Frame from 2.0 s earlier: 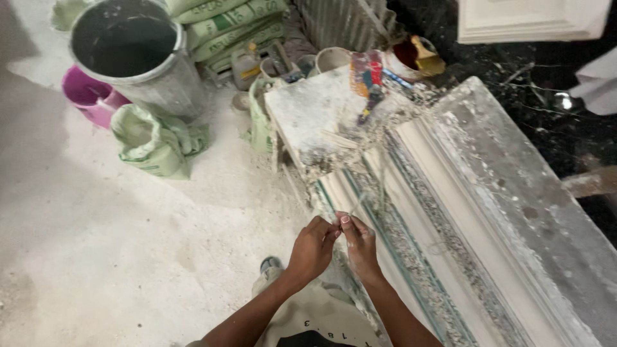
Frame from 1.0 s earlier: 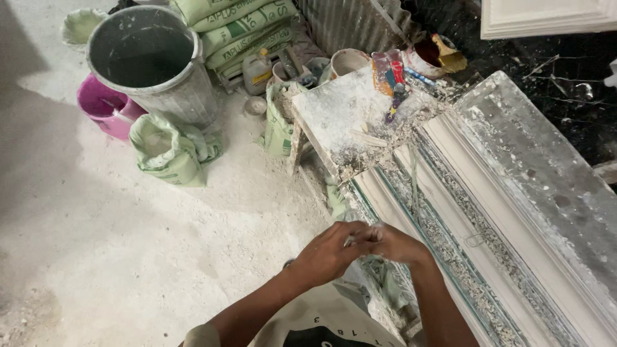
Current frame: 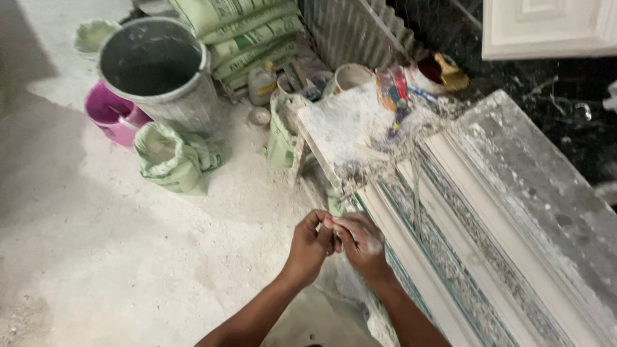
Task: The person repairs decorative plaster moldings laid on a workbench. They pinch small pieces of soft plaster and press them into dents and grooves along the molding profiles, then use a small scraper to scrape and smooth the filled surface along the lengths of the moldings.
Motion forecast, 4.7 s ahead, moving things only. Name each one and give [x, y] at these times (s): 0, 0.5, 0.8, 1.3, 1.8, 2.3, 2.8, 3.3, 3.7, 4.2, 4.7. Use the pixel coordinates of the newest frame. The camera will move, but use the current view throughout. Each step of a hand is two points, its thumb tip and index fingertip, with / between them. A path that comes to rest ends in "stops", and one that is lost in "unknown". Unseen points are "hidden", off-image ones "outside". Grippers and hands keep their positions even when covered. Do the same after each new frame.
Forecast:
pale green fiber strip: [335, 229] [342, 227] [335, 224] [338, 233] [401, 250] [416, 258] [419, 234] [447, 242] [418, 232] [394, 215] [414, 229]
left hand: [331, 219]/[335, 223] [336, 222]/[340, 222] [330, 225]/[332, 222] [334, 234]/[335, 239] [400, 252]/[399, 254] [418, 262]/[413, 258] [409, 239]/[410, 240] [429, 236]/[429, 246] [405, 222]/[412, 223] [393, 224]/[401, 225] [397, 230]/[407, 238]
right hand: [338, 227]/[338, 221] [346, 227]/[352, 226] [342, 223]/[343, 221] [342, 234]/[340, 230] [405, 256]/[404, 252] [419, 256]/[416, 254] [417, 242]/[419, 219] [473, 241]/[468, 254] [436, 223]/[433, 224] [403, 211]/[401, 211] [410, 223]/[415, 220]

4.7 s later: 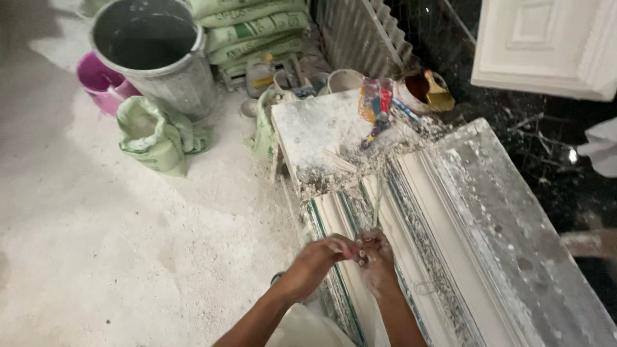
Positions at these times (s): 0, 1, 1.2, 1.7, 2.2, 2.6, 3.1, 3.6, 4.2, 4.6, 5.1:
pale green fiber strip: [359, 247] [364, 246] [363, 246] [360, 260] [406, 301] [389, 302] [426, 289] stops
pale green fiber strip: [377, 205] [377, 205] [377, 205] [377, 205] [377, 205] [377, 205] [378, 210] [383, 209] [374, 292] [327, 282] [253, 267]
left hand: [333, 244]/[343, 254] [350, 246]/[355, 255] [358, 255]/[355, 260] [346, 225]/[344, 220] [396, 301]/[397, 307] [382, 259]/[385, 252] [373, 235]/[376, 228] [369, 220]/[372, 212] [359, 305]/[369, 305] [316, 270]/[326, 265] [250, 244]/[262, 242]
right hand: [362, 239]/[367, 237] [373, 235]/[376, 237] [377, 232]/[376, 236] [358, 262]/[362, 268] [423, 305]/[417, 306] [395, 298]/[391, 301] [441, 282]/[448, 280] [423, 268]/[424, 261] [370, 240]/[363, 247] [336, 239]/[329, 247] [271, 221]/[263, 226]

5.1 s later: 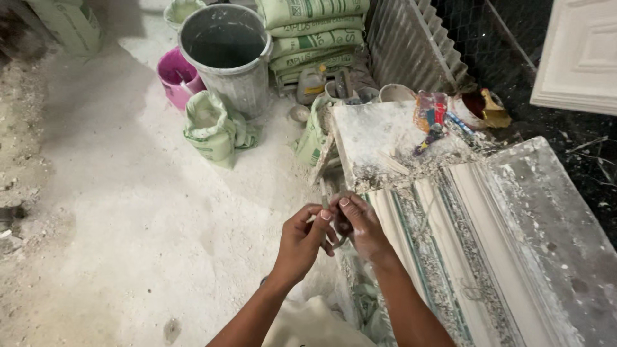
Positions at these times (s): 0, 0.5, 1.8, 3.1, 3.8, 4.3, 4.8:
pale green fiber strip: [335, 229] [312, 219] [365, 230] [362, 236] [376, 263] [371, 266] [365, 266]
left hand: [326, 213]/[334, 215] [318, 200]/[323, 200] [332, 223]/[336, 220] [350, 263]/[359, 256] [359, 278]/[364, 277] [358, 280]/[365, 280] [358, 278]/[369, 276]
right hand: [343, 198]/[332, 203] [332, 191]/[318, 191] [393, 227]/[387, 210] [356, 243]/[346, 241] [356, 273]/[348, 275] [354, 276]/[344, 271] [357, 267]/[347, 263]

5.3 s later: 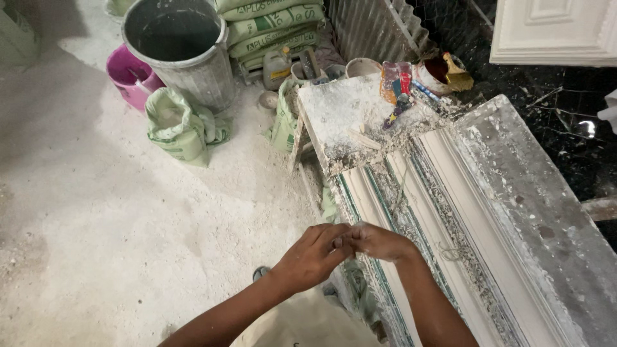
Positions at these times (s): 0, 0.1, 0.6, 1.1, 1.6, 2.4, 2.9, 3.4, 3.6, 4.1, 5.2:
pale green fiber strip: [345, 239] [345, 239] [344, 215] [348, 232] [349, 226] [339, 217] [344, 208] [331, 205] [329, 201] [325, 209] [335, 215]
left hand: [340, 254]/[348, 248] [339, 258]/[348, 247] [342, 244]/[348, 238] [347, 253]/[341, 251] [335, 235]/[345, 233] [335, 207]/[338, 211] [337, 210]/[340, 206] [324, 210]/[327, 206] [325, 206]/[326, 206] [318, 205]/[321, 211] [333, 217]/[336, 212]
right hand: [340, 243]/[337, 252] [343, 242]/[336, 246] [348, 211]/[334, 218] [352, 247]/[337, 236] [343, 229]/[342, 229] [342, 216]/[346, 208] [348, 209]/[353, 209] [337, 202]/[335, 199] [333, 205]/[335, 200] [325, 217]/[324, 204] [341, 209]/[342, 213]

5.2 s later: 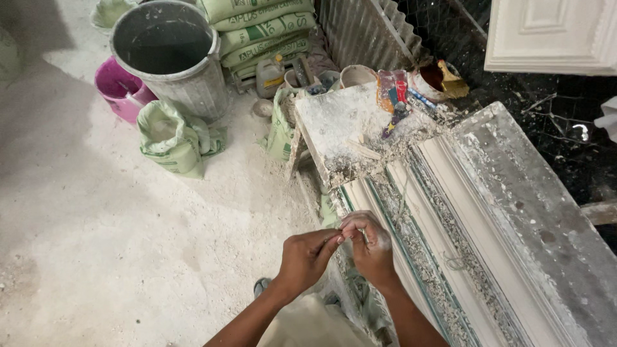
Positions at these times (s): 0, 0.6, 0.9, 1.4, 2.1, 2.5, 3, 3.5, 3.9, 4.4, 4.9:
pale green fiber strip: [342, 234] [329, 238] [339, 255] [367, 258] [465, 304] [462, 294] [465, 286] [414, 227] [438, 253] [477, 250] [468, 265]
left hand: [341, 237]/[343, 231] [319, 230]/[324, 236] [328, 237]/[321, 261] [354, 256]/[363, 261] [455, 303]/[465, 314] [454, 288]/[453, 284] [458, 293]/[455, 297] [404, 208]/[409, 207] [433, 258]/[429, 258] [467, 227]/[474, 238] [467, 268]/[460, 269]
right hand: [348, 228]/[349, 231] [339, 242]/[336, 247] [365, 254]/[364, 263] [392, 263]/[387, 258] [484, 310]/[484, 310] [464, 301]/[468, 305] [472, 281]/[473, 282] [422, 236]/[425, 237] [449, 234]/[447, 235] [486, 256]/[487, 260] [476, 271]/[482, 272]

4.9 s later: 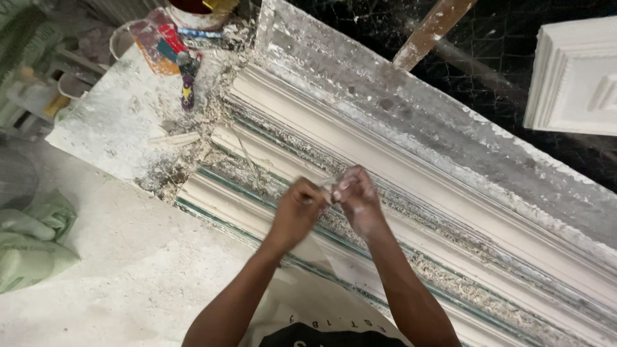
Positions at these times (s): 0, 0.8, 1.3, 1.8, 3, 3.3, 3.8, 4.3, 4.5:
pale green fiber strip: [329, 192] [336, 212] [328, 205] [320, 206] [326, 188] hidden hidden hidden hidden
thin pale green fiber strip: [243, 149] [243, 149] [243, 149] [243, 149] [270, 182] [315, 209] [321, 194] [320, 180] [319, 181]
left hand: [326, 198]/[321, 204] [329, 221]/[329, 223] [312, 208]/[317, 206] [311, 203]/[309, 201] [274, 185]/[275, 176] [307, 220]/[316, 215] [313, 198]/[322, 203] [317, 193]/[324, 196] [315, 191]/[323, 193]
right hand: [339, 190]/[345, 187] [344, 206]/[347, 203] [344, 209]/[343, 210] [326, 203]/[329, 205] [335, 187]/[328, 185] [333, 172]/[319, 173] [337, 172]/[325, 181] [327, 178]/[310, 179] [325, 178]/[309, 180]

